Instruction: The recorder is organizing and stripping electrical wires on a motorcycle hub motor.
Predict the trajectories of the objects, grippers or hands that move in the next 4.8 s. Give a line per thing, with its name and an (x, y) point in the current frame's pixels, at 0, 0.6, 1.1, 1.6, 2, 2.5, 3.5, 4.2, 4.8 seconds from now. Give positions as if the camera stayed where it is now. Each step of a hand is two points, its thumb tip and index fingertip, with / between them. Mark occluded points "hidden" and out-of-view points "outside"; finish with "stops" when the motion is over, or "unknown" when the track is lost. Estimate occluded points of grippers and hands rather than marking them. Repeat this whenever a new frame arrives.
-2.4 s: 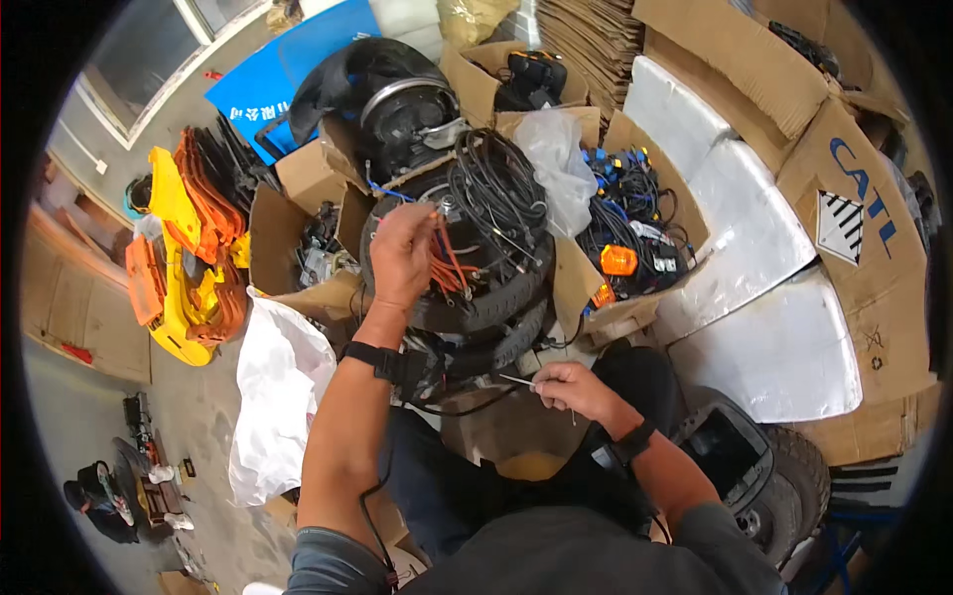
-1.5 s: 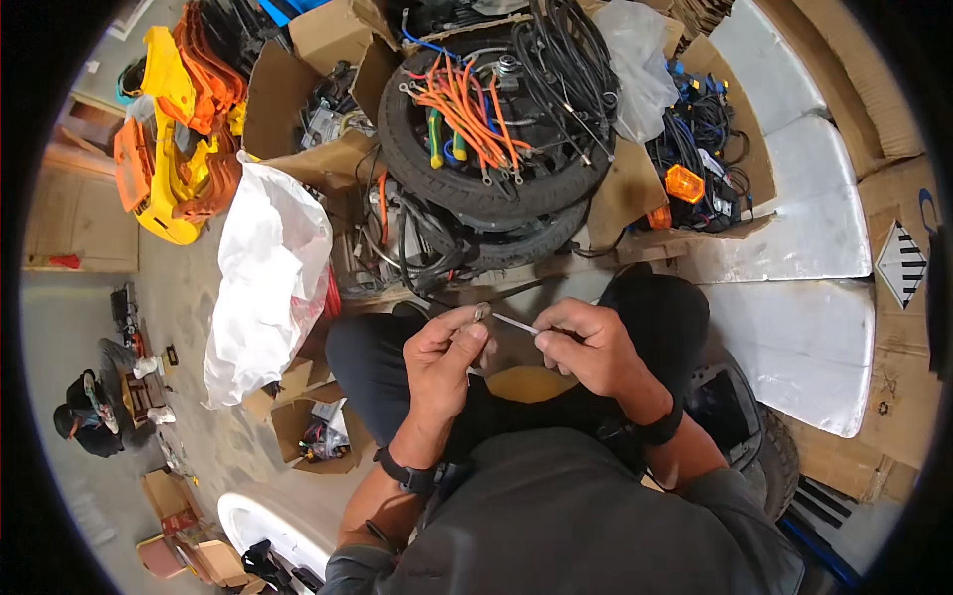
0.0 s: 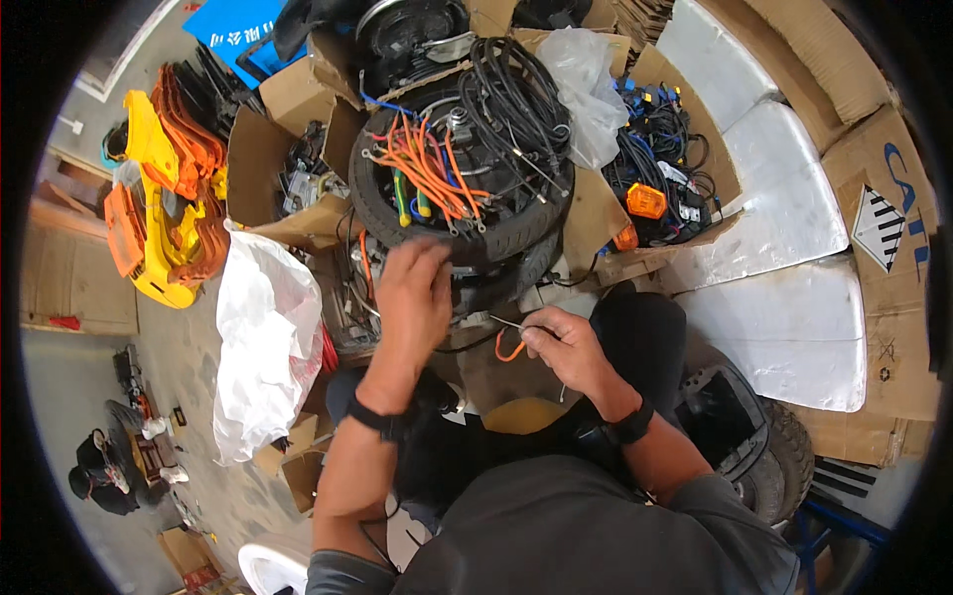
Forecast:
white zip tie: (511, 324) (527, 320) (534, 324) (508, 339) (511, 341) (506, 340) (487, 304) (503, 283) (487, 298)
bunch of orange wires with ring terminals: (505, 354) (527, 350) (525, 352) (515, 366) (515, 364) (505, 349) (489, 326) (500, 317) (494, 330)
orange wire with ring terminals: hidden hidden (443, 293) (481, 344) (488, 352) (512, 357) hidden hidden hidden
orange wire with ring terminals: hidden hidden hidden hidden hidden hidden hidden (403, 277) (436, 324)
left hand: (445, 270)/(449, 253) (452, 189)/(469, 174) (444, 312)/(437, 303) (480, 350)/(481, 346) (488, 359)/(482, 353) (509, 362)/(504, 357) (440, 180)/(449, 172) (389, 284)/(394, 279) (425, 326)/(434, 328)
right hand: (526, 335)/(523, 335) (543, 333)/(538, 332) (548, 339)/(543, 337) (527, 356)/(525, 354) (526, 356)/(524, 354) (524, 352)/(519, 342) (504, 310)/(502, 306) (519, 291)/(515, 291) (504, 304)/(500, 304)

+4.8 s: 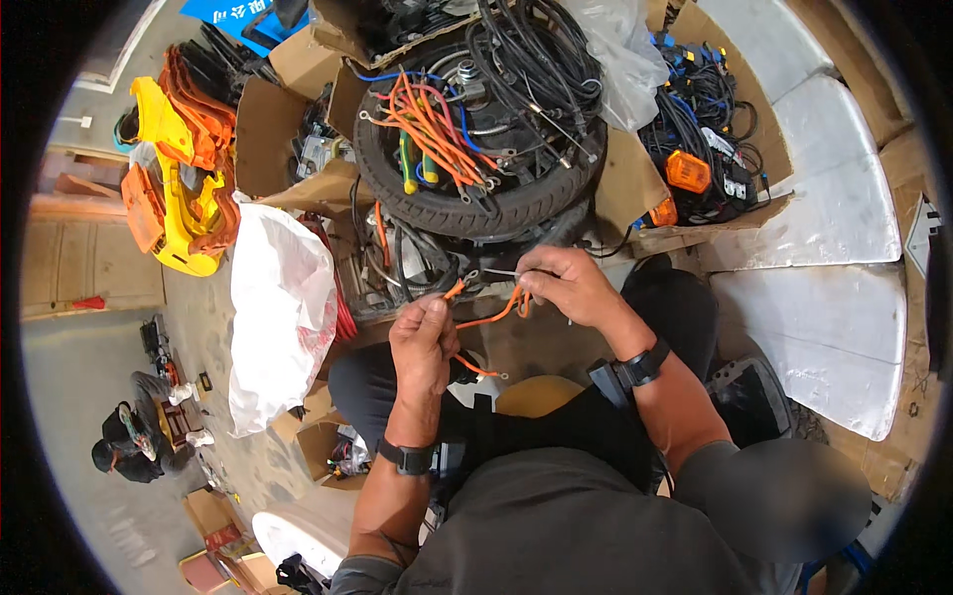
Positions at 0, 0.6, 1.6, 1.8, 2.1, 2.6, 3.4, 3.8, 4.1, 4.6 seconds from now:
white zip tie: (505, 272) (501, 274) (513, 263) (514, 260) (514, 262) (508, 269) (510, 271) (510, 267) (516, 260) (518, 259)
bunch of orange wires with ring terminals: (511, 308) (516, 306) (526, 292) (529, 290) (528, 293) (530, 297) (512, 304) (517, 299) (518, 293) (522, 291)
orange wire with ring terminals: (448, 299) (484, 305) (485, 285) (484, 283) (487, 284) (499, 295) hidden hidden hidden hidden
orange wire with ring terminals: hidden hidden hidden hidden hidden hidden hidden hidden (393, 113) (467, 263)
left hand: (436, 300)/(446, 303) (478, 307)/(483, 303) (488, 294)/(495, 286) (489, 294)/(496, 284) (489, 295)/(497, 284) (498, 306)/(506, 297) (440, 179)/(441, 166) (438, 150)/(449, 140) (415, 151)/(418, 139) (471, 272)/(463, 267)
right hand: (523, 280)/(519, 278) (518, 283)/(512, 278) (532, 273)/(526, 268) (534, 270)/(528, 266) (533, 272)/(527, 269) (528, 276)/(524, 272) (529, 277)/(527, 273) (529, 275)/(528, 271) (534, 270)/(532, 266) (537, 269)/(533, 265)

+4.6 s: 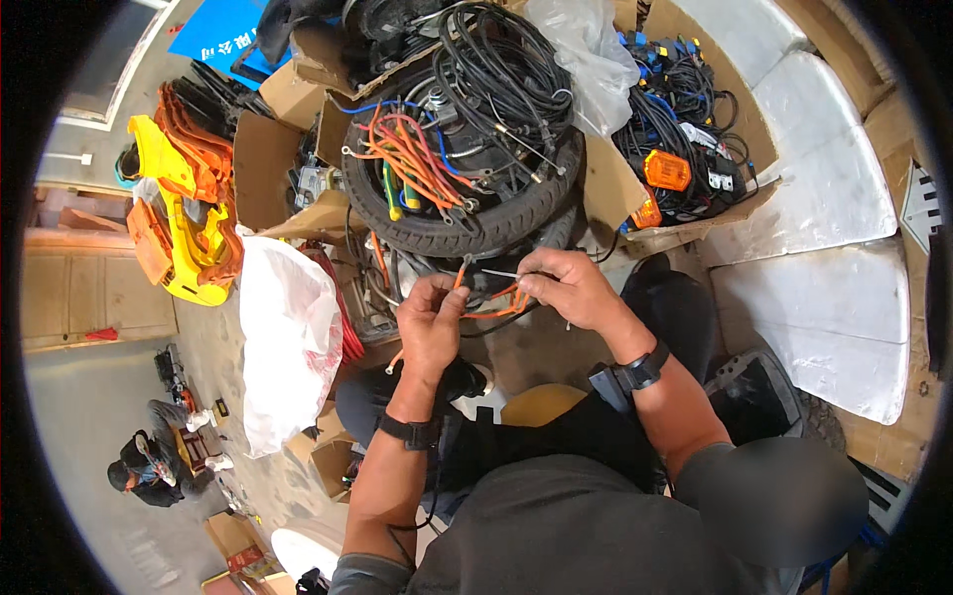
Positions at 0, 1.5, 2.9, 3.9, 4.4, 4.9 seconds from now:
bunch of orange wires with ring terminals: (511, 306) (513, 306) (501, 309) (508, 261) (520, 311) (520, 308)
orange wire with ring terminals: (457, 283) hidden (463, 276) (504, 306) hidden hidden
left hand: (462, 291)/(454, 287) (470, 267)/(466, 256) (459, 299)/(457, 281) (506, 317)/(505, 304) (417, 220)/(425, 203) (390, 205)/(403, 187)

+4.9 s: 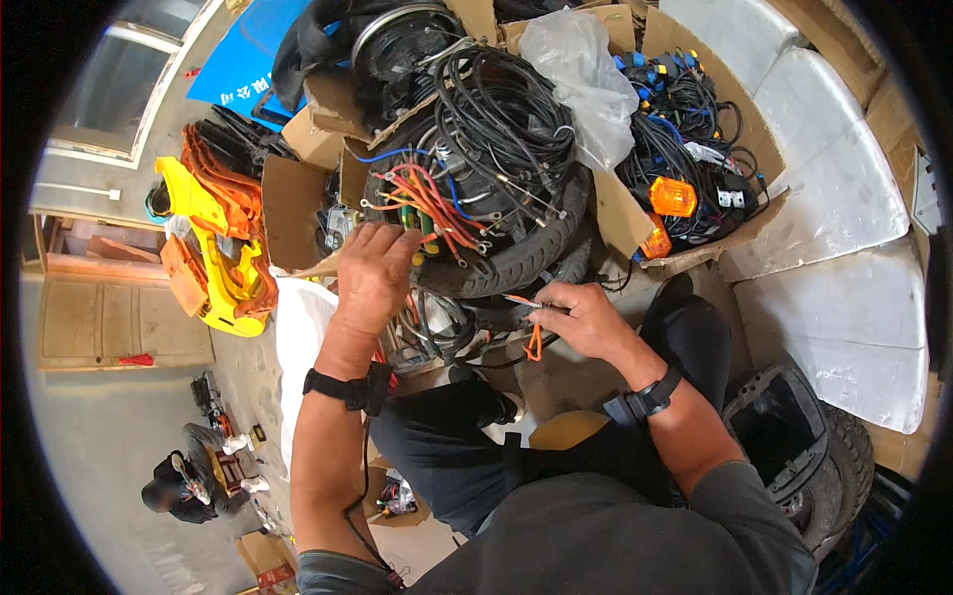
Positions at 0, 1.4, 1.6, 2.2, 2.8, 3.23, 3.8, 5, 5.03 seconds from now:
white zip tie: (526, 303) (522, 311) (518, 313) (496, 319) (491, 295) (494, 290) (494, 288) (479, 303) (479, 306)
bunch of orange wires with ring terminals: (535, 342) (522, 299) (518, 373) (516, 353) (525, 339) (526, 327) (525, 327) (518, 373) (523, 381)
orange wire with ring terminals: hidden hidden hidden hidden hidden hidden (364, 192) (503, 321) (507, 321)
left hand: (407, 254)/(416, 237) (514, 329)/(519, 322) (521, 330)/(526, 324) (455, 318)/(460, 321) (431, 257)/(432, 231) (443, 252)/(451, 230) (348, 201)/(351, 184) (506, 330)/(505, 321) (511, 333)/(511, 326)

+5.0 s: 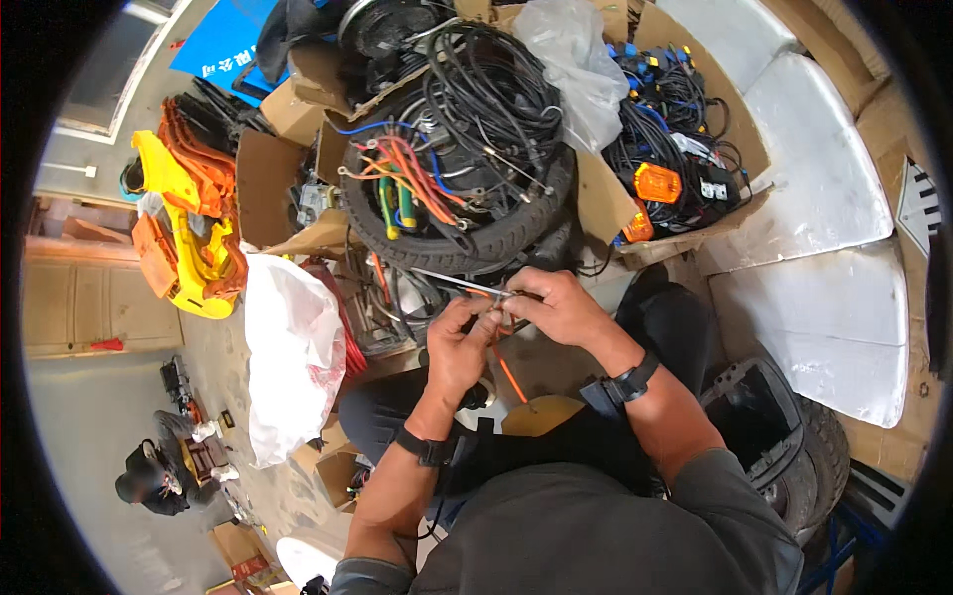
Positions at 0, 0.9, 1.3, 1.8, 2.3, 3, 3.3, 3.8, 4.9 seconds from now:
white zip tie: (459, 283) (472, 293) (479, 287) (476, 283) (477, 281) (476, 281) (476, 280) (475, 283) (437, 286)
bunch of orange wires with ring terminals: (502, 361) (504, 328) (508, 321) (506, 319) (508, 316) (510, 316) (509, 316) (508, 319) (471, 313)
orange wire with ring terminals: hidden hidden hidden hidden hidden (406, 143) (343, 151) hidden (456, 357)
left hand: (491, 312)/(491, 304) (416, 237)/(413, 226) (422, 209)/(431, 191) (411, 198)/(426, 177) (407, 189)/(422, 164) (377, 155)/(398, 116) (413, 190)/(436, 159) (387, 222)/(401, 194) (390, 311)/(397, 296)
right hand: (511, 300)/(511, 296) (518, 302)/(520, 300) (520, 298)/(522, 295) (520, 296)/(523, 292) (518, 295)/(521, 292) (516, 296)/(519, 293) (517, 294)/(520, 291) (517, 296)/(519, 291) (490, 282)/(493, 283)

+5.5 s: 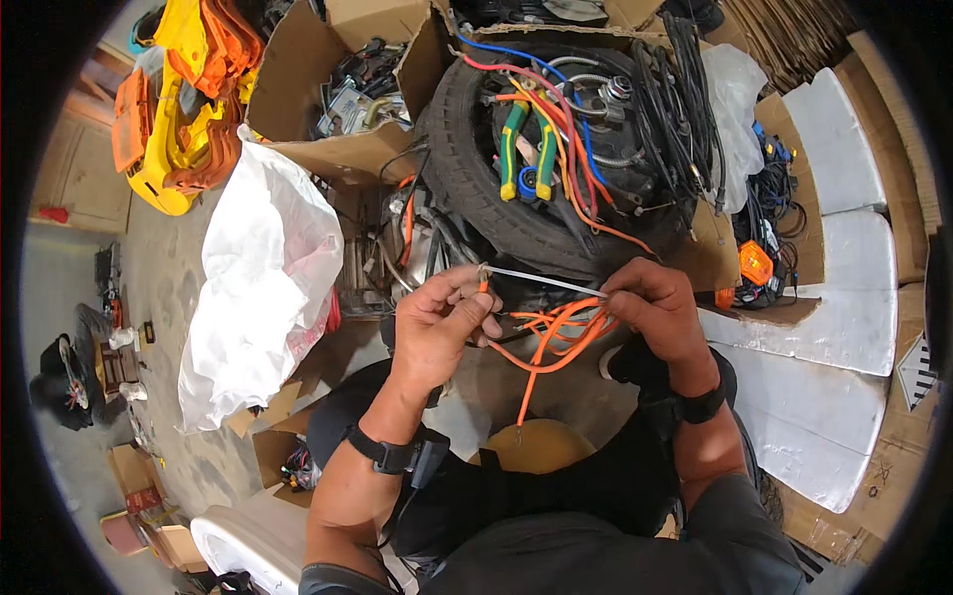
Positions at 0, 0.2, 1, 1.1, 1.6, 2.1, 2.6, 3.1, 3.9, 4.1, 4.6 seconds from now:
white zip tie: (543, 280) (542, 284) (528, 298) (531, 300) (582, 318) (578, 321) (574, 318) (556, 320) (554, 322) (545, 323) (550, 317)
bunch of orange wires with ring terminals: (563, 321) (562, 323) (564, 352) (568, 352) (610, 363) (610, 367) (614, 362) (587, 357) stops
thin pale orange wire: (610, 232) (610, 232) (610, 232) (610, 232) (610, 232) (616, 247) (549, 289) (486, 328) (485, 332) (495, 330) (483, 365)
left hand: (481, 299)/(484, 272) (503, 304)/(507, 283) (543, 342)/(556, 321) (546, 343)/(559, 323) (578, 270)/(591, 257) (603, 250)/(613, 237) (428, 301)/(429, 276) (486, 334)/(490, 323) (490, 331)/(492, 322) (500, 335)/(501, 324) (489, 319)/(495, 313)
right hand: (612, 301)/(608, 297) (606, 308)/(602, 306) (573, 329)/(581, 317) (577, 330)/(584, 318) (609, 336)/(613, 329) (599, 336)/(605, 327) (615, 334)/(616, 327) (613, 335)/(616, 333) stops

